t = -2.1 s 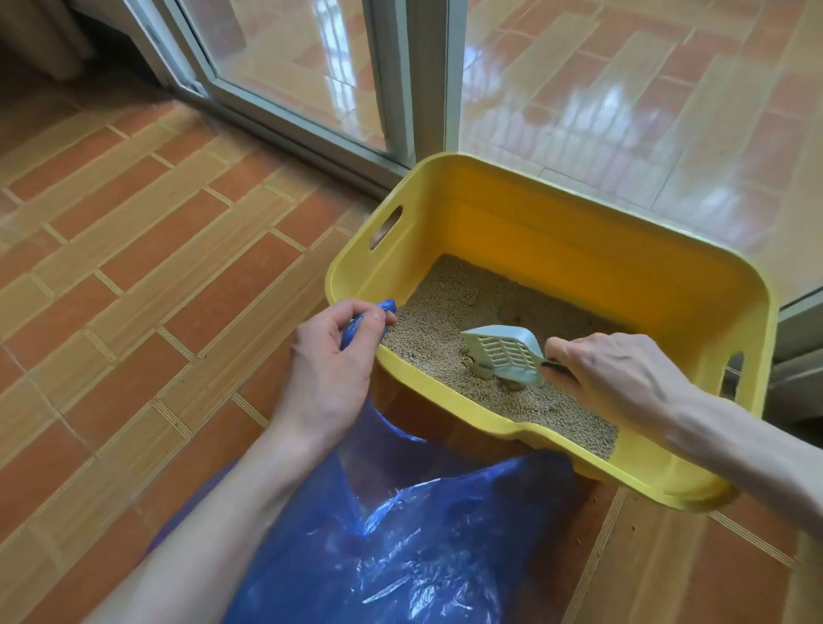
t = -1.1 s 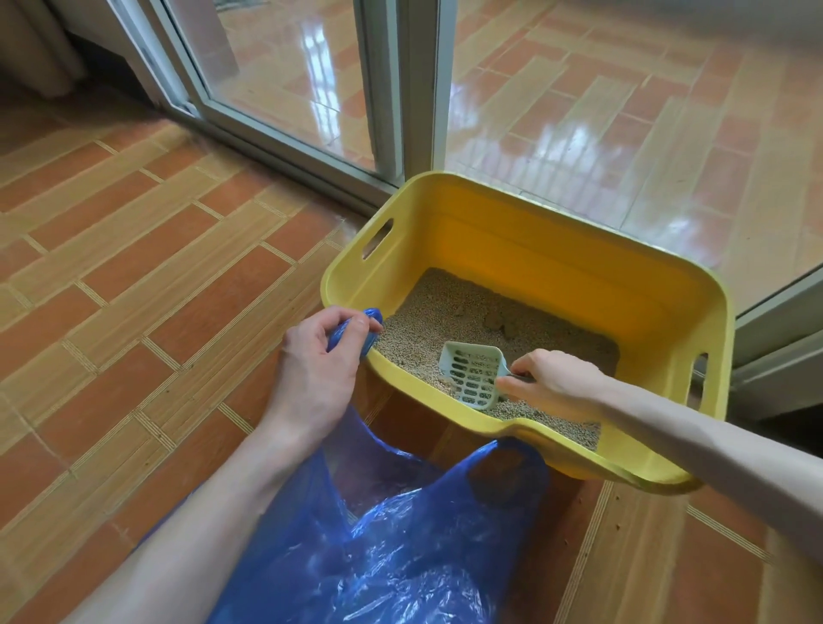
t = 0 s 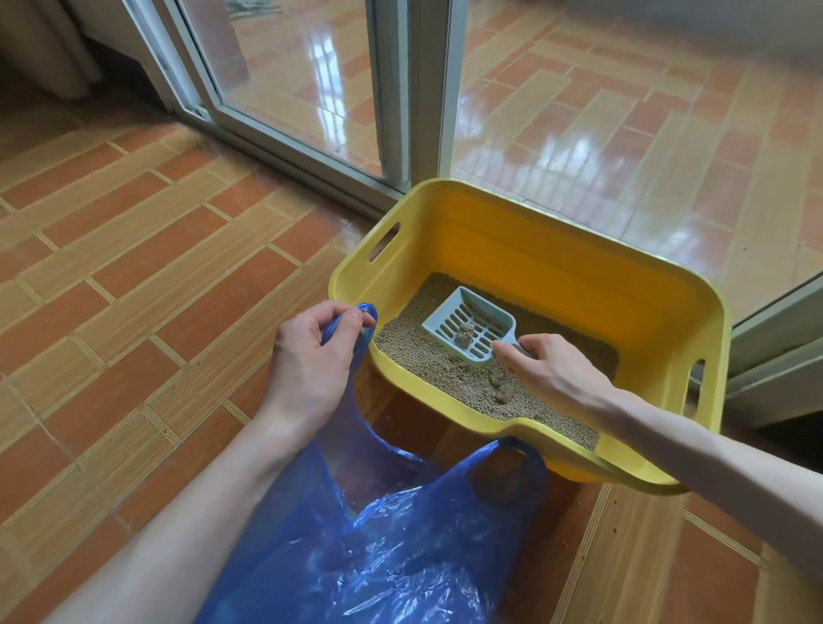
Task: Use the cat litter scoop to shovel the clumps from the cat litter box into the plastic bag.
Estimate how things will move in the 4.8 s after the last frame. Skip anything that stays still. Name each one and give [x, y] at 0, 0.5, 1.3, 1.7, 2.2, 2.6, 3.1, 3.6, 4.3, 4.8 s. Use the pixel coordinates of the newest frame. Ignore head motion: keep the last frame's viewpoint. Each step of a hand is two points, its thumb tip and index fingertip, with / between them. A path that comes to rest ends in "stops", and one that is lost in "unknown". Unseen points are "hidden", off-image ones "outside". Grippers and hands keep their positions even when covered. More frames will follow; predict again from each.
light blue slotted litter scoop: [472, 327] [479, 333] [404, 399] [362, 455] [351, 475] [357, 474] [365, 472] [472, 347] [534, 367] [518, 391]
blue plastic bag: [373, 528] [372, 531] [348, 557] [332, 577] [325, 597] [316, 606] [317, 599] [340, 557] [353, 539] [358, 537]
left hand: [355, 307]/[370, 325] [357, 307]/[373, 325] [340, 311]/[365, 313] [348, 321]/[373, 325] [362, 330]/[391, 335] [350, 329]/[376, 325] [345, 333]/[373, 333] [344, 329]/[373, 328] [356, 331]/[384, 329] [362, 330]/[391, 330]
right hand: [494, 340]/[513, 372] [503, 347]/[533, 379] [439, 405]/[509, 420] [388, 459]/[446, 474] [355, 493]/[383, 486] unknown

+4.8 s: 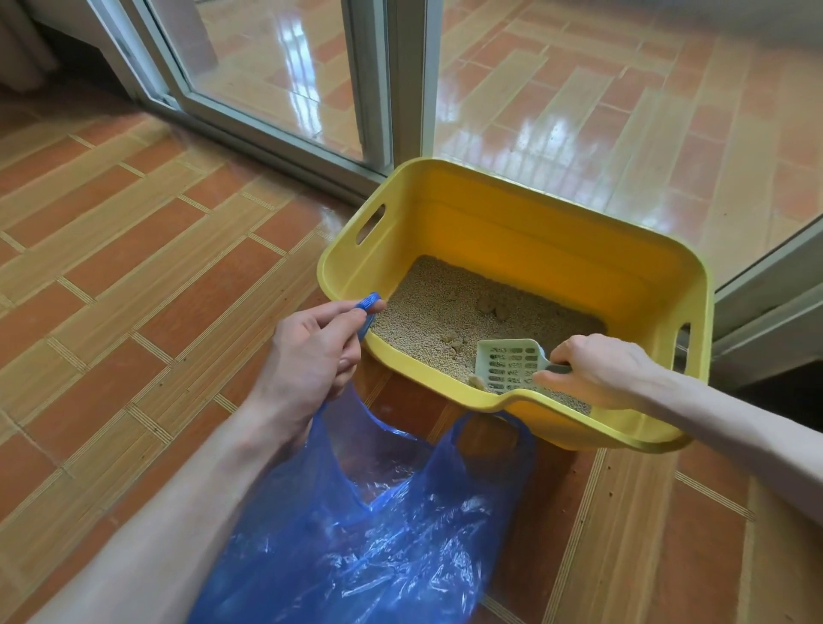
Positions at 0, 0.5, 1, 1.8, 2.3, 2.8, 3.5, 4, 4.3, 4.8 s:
light blue slotted litter scoop: [512, 365] [484, 362] [472, 337] [474, 315] [481, 315] [457, 335] [373, 447] [358, 453] [351, 457] [353, 431]
blue plastic bag: [364, 515] [364, 513] [365, 513] [360, 516] [360, 519] [355, 531] [326, 572] [316, 581] stops
left hand: [356, 309]/[384, 308] [352, 313]/[380, 310] [356, 312]/[385, 311] [355, 314]/[383, 313] [354, 315]/[382, 314] [349, 311]/[376, 306] [349, 320]/[376, 312] [353, 327]/[380, 320] stops
right hand: [534, 367]/[559, 377] [501, 368]/[525, 389] [496, 345]/[513, 372] [495, 329]/[514, 360] [500, 329]/[520, 360] [490, 348]/[530, 381] [394, 455]/[455, 472] [370, 467]/[395, 466] [368, 462]/[390, 453] [416, 444]/[407, 438]

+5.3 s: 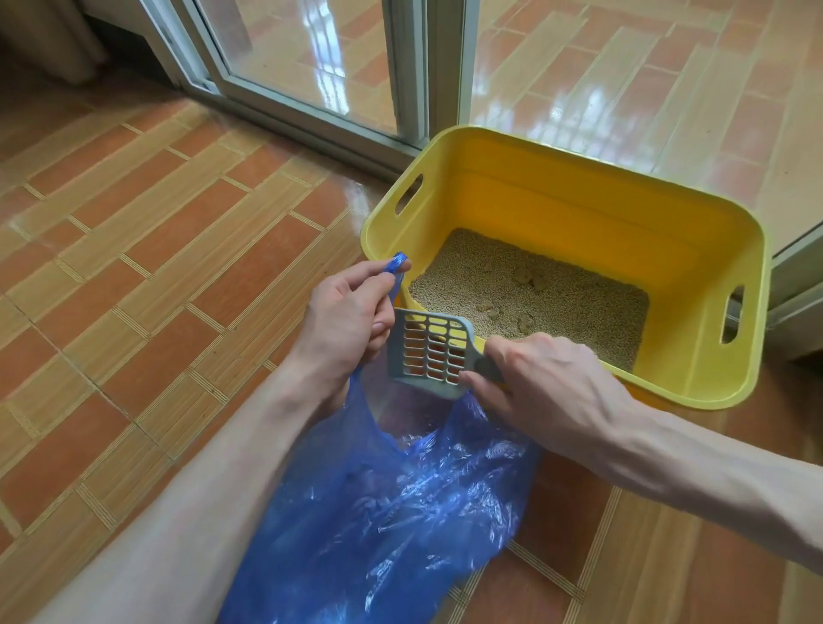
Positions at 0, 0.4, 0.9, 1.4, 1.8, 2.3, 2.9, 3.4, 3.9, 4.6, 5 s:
light blue slotted litter scoop: [435, 351] [530, 255] [559, 286] [556, 307] [534, 322] [521, 324] [538, 325] [530, 298] stops
blue plastic bag: [379, 499] [398, 476] [416, 461] [416, 459] [410, 462] [408, 464] [407, 467] [404, 466] stops
left hand: [386, 277]/[413, 269] [388, 269]/[413, 261] [403, 265]/[425, 257] [406, 270]/[429, 263] [405, 273]/[425, 265] [401, 275]/[422, 266] [404, 276]/[425, 267] [403, 279]/[423, 269] stops
right hand: [460, 367]/[500, 366] [560, 274]/[595, 277] [589, 284]/[617, 290] [582, 306]/[601, 307] [548, 324]/[573, 337] [536, 333]/[558, 346] [556, 327]/[585, 351] [551, 302]/[582, 337] stops

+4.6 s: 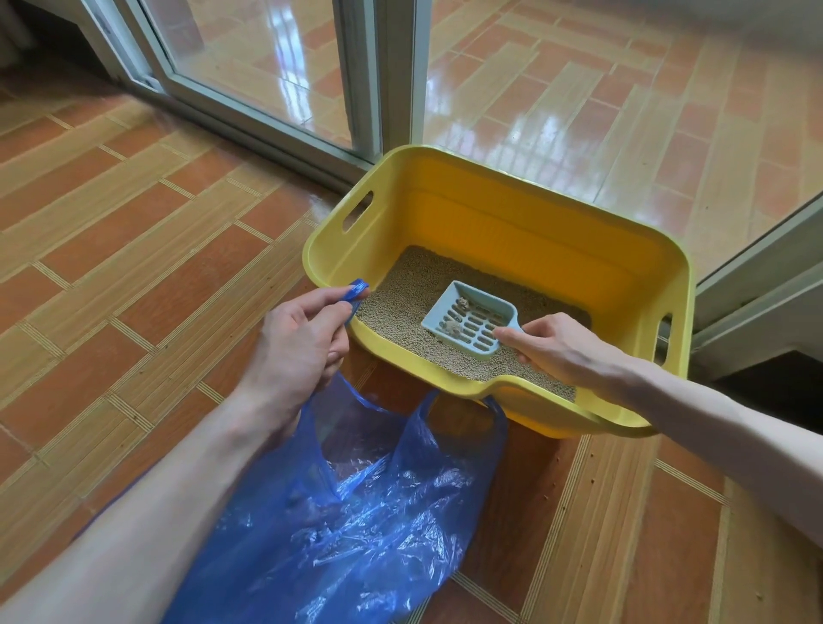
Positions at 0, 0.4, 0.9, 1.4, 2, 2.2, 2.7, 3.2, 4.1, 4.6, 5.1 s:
light blue slotted litter scoop: [472, 319] [474, 316] [465, 300] [383, 406] [342, 432] [338, 435] [342, 435] [349, 445] [426, 320] [463, 298] [455, 314]
blue plastic bag: [334, 507] [331, 507] [333, 513] [310, 543] [298, 560] [297, 561] [297, 550] [295, 551] [314, 517] [334, 494] [329, 499]
left hand: [343, 305]/[367, 294] [342, 305]/[366, 296] [339, 302]/[362, 290] [321, 300]/[345, 288] [333, 309]/[356, 297] [330, 308]/[353, 293] [326, 308]/[350, 294] [325, 310]/[346, 295] [327, 292]/[350, 281] [342, 291]/[362, 276] [338, 297]/[359, 284]
right hand: [496, 323]/[523, 363] [497, 322]/[521, 362] [498, 309]/[545, 356] [420, 409]/[493, 438] [359, 439]/[401, 450] [353, 444]/[383, 440] [424, 453]/[399, 439] [412, 445]/[398, 443] [457, 349]/[480, 366] [494, 301]/[514, 309] [482, 318]/[499, 325]

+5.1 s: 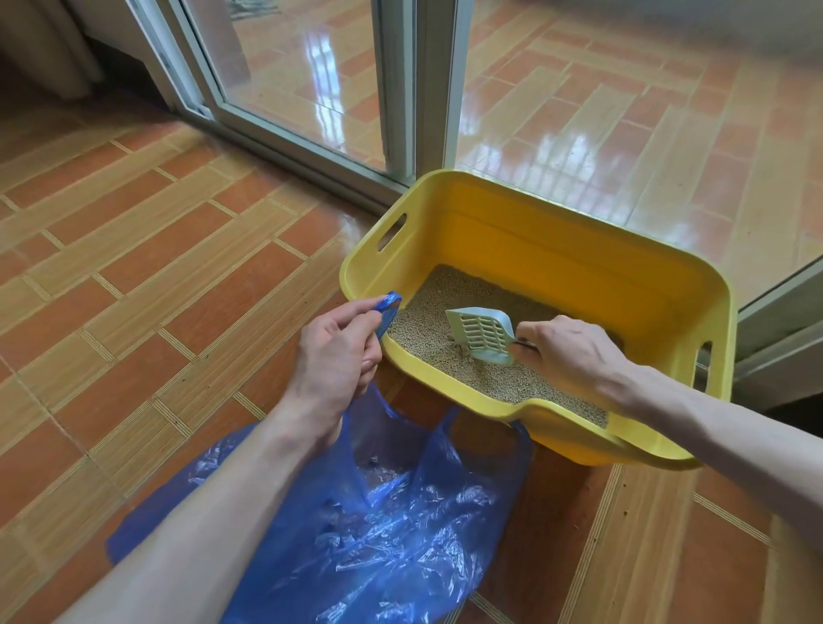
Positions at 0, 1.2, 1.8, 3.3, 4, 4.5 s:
light blue slotted litter scoop: [485, 335] [512, 324] [511, 319] [430, 395] [375, 444] [375, 442]
blue plastic bag: [360, 515] [356, 520] [363, 517] [343, 537] [326, 558] [325, 563]
left hand: [374, 316]/[394, 304] [361, 323]/[383, 311] [367, 322]/[388, 311] [362, 321]/[383, 311] [366, 331]/[387, 326] [362, 333]/[388, 331]
right hand: [512, 340]/[529, 347] [539, 339]/[540, 366] [538, 336]/[542, 364] [471, 418]/[488, 456] [392, 460]/[424, 474] [445, 484]/[440, 472]

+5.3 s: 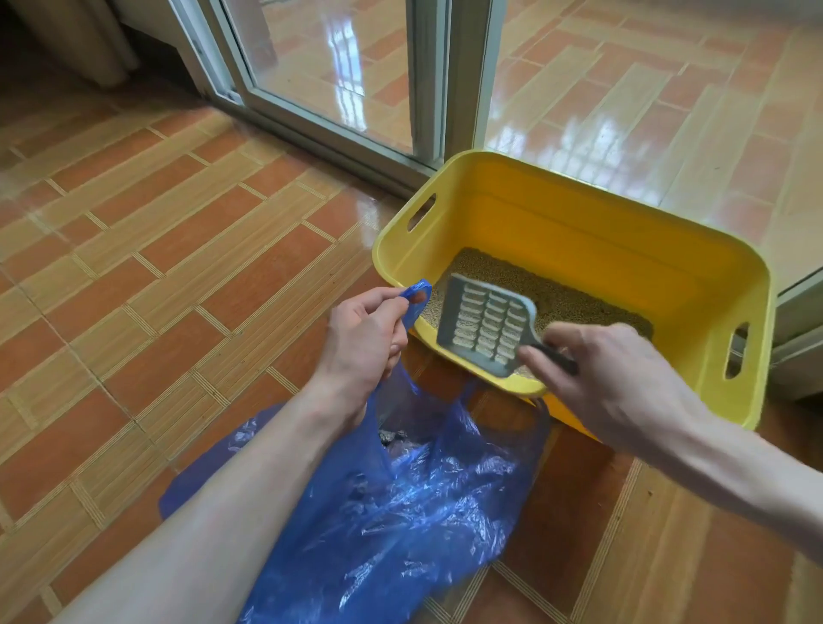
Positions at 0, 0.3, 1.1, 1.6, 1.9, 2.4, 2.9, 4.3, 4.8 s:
light blue slotted litter scoop: [489, 325] [540, 289] [505, 312] [492, 332] [508, 324] [518, 304] [513, 302] [422, 426] [387, 418]
blue plastic bag: [378, 504] [384, 493] [389, 487] [385, 488] [386, 488] [386, 487] [386, 485] [359, 511] [358, 521]
left hand: [398, 303]/[422, 302] [402, 301]/[427, 302] [404, 305]/[428, 305] [397, 304]/[422, 305] [396, 303]/[421, 304] [399, 305]/[424, 306] [398, 306]/[424, 305] [384, 299]/[405, 294] [388, 304]/[409, 298]
right hand: [520, 351]/[546, 372] [560, 302]/[580, 323] [529, 320]/[535, 324] [510, 340]/[527, 363] [530, 332]/[538, 355] [546, 316]/[564, 342] [537, 315]/[557, 347] [448, 436]/[494, 462] [397, 429]/[421, 432]

